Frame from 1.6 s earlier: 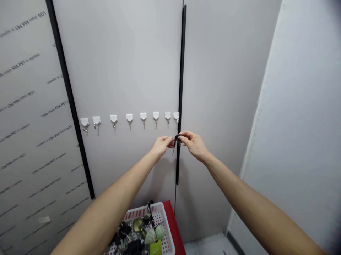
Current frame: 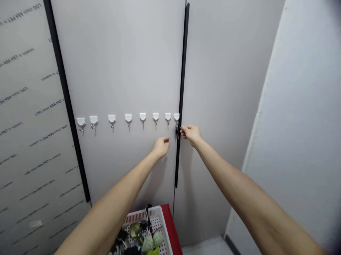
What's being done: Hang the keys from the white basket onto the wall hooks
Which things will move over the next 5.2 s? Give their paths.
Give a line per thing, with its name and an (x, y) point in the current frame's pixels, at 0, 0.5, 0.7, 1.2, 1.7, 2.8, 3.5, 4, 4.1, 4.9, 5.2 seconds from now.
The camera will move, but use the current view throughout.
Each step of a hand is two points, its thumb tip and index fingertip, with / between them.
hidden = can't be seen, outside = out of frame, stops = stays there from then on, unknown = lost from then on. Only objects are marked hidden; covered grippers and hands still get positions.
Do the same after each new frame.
bunch of black-headed keys: (118, 238) (118, 238) (118, 238) (118, 240) (132, 203) (168, 132) stops
key bunch with silver carabiner: outside outside outside outside outside outside outside outside (115, 251) (131, 203) (134, 199)
left hand: (169, 145)/(171, 140) (116, 230)/(123, 220) (111, 245)/(121, 231) (110, 235)/(114, 238) (132, 194)/(133, 196) (162, 142)/(165, 135) outside/(122, 253) outside (117, 244)/(118, 245) (126, 202)/(129, 198) (136, 179)/(142, 180)
right hand: (182, 127)/(182, 130) (132, 230)/(129, 230) (127, 234)/(124, 236) (131, 238)/(131, 241) (135, 198)/(133, 198) (172, 126)/(169, 127) outside/(129, 249) outside/(125, 254) outside/(122, 251) (138, 191)/(139, 195) (139, 187)/(136, 185)

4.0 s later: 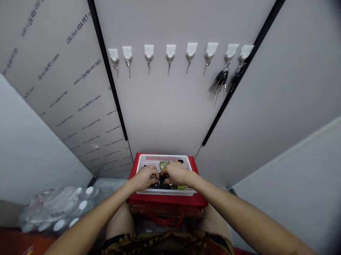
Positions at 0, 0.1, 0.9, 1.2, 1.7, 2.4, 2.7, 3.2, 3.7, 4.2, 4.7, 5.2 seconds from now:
key bunch with silver carabiner: (160, 179) (158, 174) (176, 145) (181, 142) (212, 78) (199, 94) stops
keys with green charms and black strap: (181, 186) (181, 186) (181, 186) (181, 186) (181, 186) (176, 175) (177, 173) (174, 172) (182, 179) (185, 128) (182, 113) (184, 116)
left hand: (156, 180)/(159, 181) (157, 170)/(157, 171) (168, 144)/(169, 142) (180, 126)/(186, 128) (207, 84)/(215, 72) (151, 171)/(155, 167) (153, 174)/(156, 170) (171, 159)/(174, 158) (183, 161)/(184, 152) (193, 100)/(198, 94) (191, 84)/(196, 82) (190, 86)/(196, 83)
right hand: (166, 183)/(162, 178) (164, 179)/(161, 175) (180, 138)/(180, 141) (182, 134)/(178, 132) (214, 64)/(210, 67) (173, 174)/(170, 164) (179, 168)/(176, 167) (178, 165)/(175, 167) (183, 152)/(180, 152) (196, 76)/(197, 76) (187, 65)/(188, 61) (187, 67)/(190, 63)

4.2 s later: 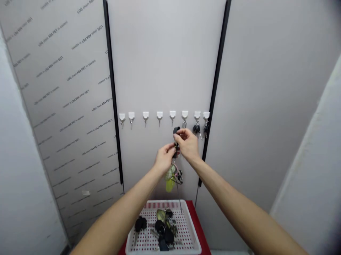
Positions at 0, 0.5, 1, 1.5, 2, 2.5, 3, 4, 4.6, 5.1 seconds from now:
keys with green charms and black strap: (172, 172) (171, 157) (173, 158) (171, 156) (168, 158) stops
keys with brass charm: (162, 215) (162, 215) (162, 215) (162, 215) (162, 215) (163, 215) (164, 220) (155, 198) (159, 132) (161, 139)
black keys on a small ring: (160, 227) (160, 227) (160, 227) (160, 227) (155, 225) (153, 214) (152, 221) stops
left hand: (176, 149)/(179, 145) (175, 136)/(178, 134) (175, 137)/(178, 135) (166, 149)/(168, 141) (159, 231)/(162, 224) (150, 211)/(149, 208) (149, 214)/(151, 209) (158, 187)/(159, 194) (156, 124)/(156, 122) (152, 201)/(155, 197)
right hand: (175, 135)/(176, 135) (171, 124)/(171, 122) (171, 125)/(173, 123) (169, 142)/(170, 132) (171, 225)/(165, 218) (171, 222)/(165, 216) (171, 222)/(170, 221) (162, 188)/(160, 186) (160, 124)/(158, 125) (160, 197)/(157, 195)

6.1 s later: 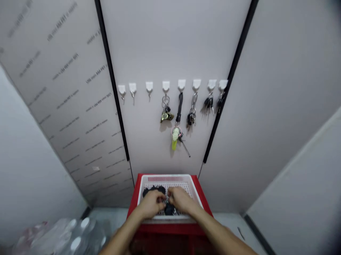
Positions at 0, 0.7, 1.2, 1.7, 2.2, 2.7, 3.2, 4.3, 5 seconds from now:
black keys with silver clip: (168, 207) (163, 165) (147, 109) (150, 116) stops
black keys on a small ring: (159, 190) (159, 190) (159, 190) (159, 190) (159, 188) (164, 190) (141, 142) (134, 107) (134, 107)
small set of round black keys: (147, 192) (147, 192) (147, 192) (147, 192) (147, 192) (147, 192) (147, 192) (145, 194) (142, 180)
left hand: (163, 205)/(167, 200) (164, 159)/(167, 163) (145, 100)/(148, 107) unknown
right hand: (173, 200)/(169, 196) (165, 144)/(164, 143) (146, 95)/(149, 92) (156, 129)/(155, 123) (161, 190)/(157, 183) (162, 183)/(162, 187) (144, 135)/(144, 136) (149, 194)/(146, 189) (147, 175)/(146, 176)

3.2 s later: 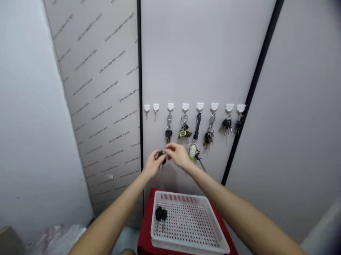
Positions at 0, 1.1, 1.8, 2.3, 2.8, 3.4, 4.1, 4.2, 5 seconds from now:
black keys with silver clip: (168, 132) (168, 132) (168, 132) (168, 132) (168, 132) (168, 132) (168, 132) (168, 132) (167, 112)
black keys on a small ring: (162, 157) (155, 123) (155, 123) (155, 123) (155, 123) (155, 123) (155, 123) (155, 123) (158, 117)
small set of round black keys: (161, 214) (160, 212) (160, 196) (145, 125) (142, 122) (148, 123) (148, 123) (148, 123) (150, 115)
left hand: (165, 157)/(164, 154) (159, 201)/(161, 195) (165, 198)/(166, 189) (148, 123)/(149, 125) (147, 123)/(146, 127) (182, 154)/(170, 135) (182, 140)/(171, 123) (159, 134)/(152, 125) (151, 118)/(152, 117)
right hand: (165, 151)/(164, 152) (164, 213)/(160, 208) (164, 191)/(163, 193) (150, 119)/(147, 119) (150, 114)/(146, 114) (192, 160)/(191, 139) (188, 142)/(186, 127) (176, 137)/(174, 132) (169, 108)/(164, 107)

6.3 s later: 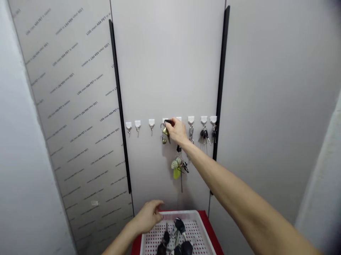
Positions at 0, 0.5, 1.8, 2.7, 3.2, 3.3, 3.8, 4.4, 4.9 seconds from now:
small bunch of black keys: (214, 133) (214, 133) (214, 133) (214, 133) (214, 133) (216, 128) (191, 216) hidden hidden
bunch of black-headed keys: (204, 135) (204, 135) (204, 133) (198, 210) hidden hidden hidden hidden hidden
key bunch with silver carabiner: (191, 136) (191, 136) (200, 143) (194, 221) hidden hidden hidden hidden hidden
keys with brass charm: (166, 132) (161, 211) hidden hidden hidden hidden hidden hidden hidden
left hand: (160, 217)/(166, 206) (165, 200)/(165, 200) (199, 144)/(196, 144) (193, 206)/(196, 210) (185, 223)/(188, 219) (181, 225)/(185, 221) (175, 229)/(178, 227) (175, 166)/(180, 187) (174, 170)/(179, 192)
right hand: (166, 124)/(165, 125) (169, 167)/(167, 163) (209, 136)/(210, 130) (202, 205)/(197, 210) (215, 134)/(216, 135) (217, 129)/(217, 131) (195, 217)/(196, 221) (197, 166)/(196, 185) (197, 169)/(196, 190)

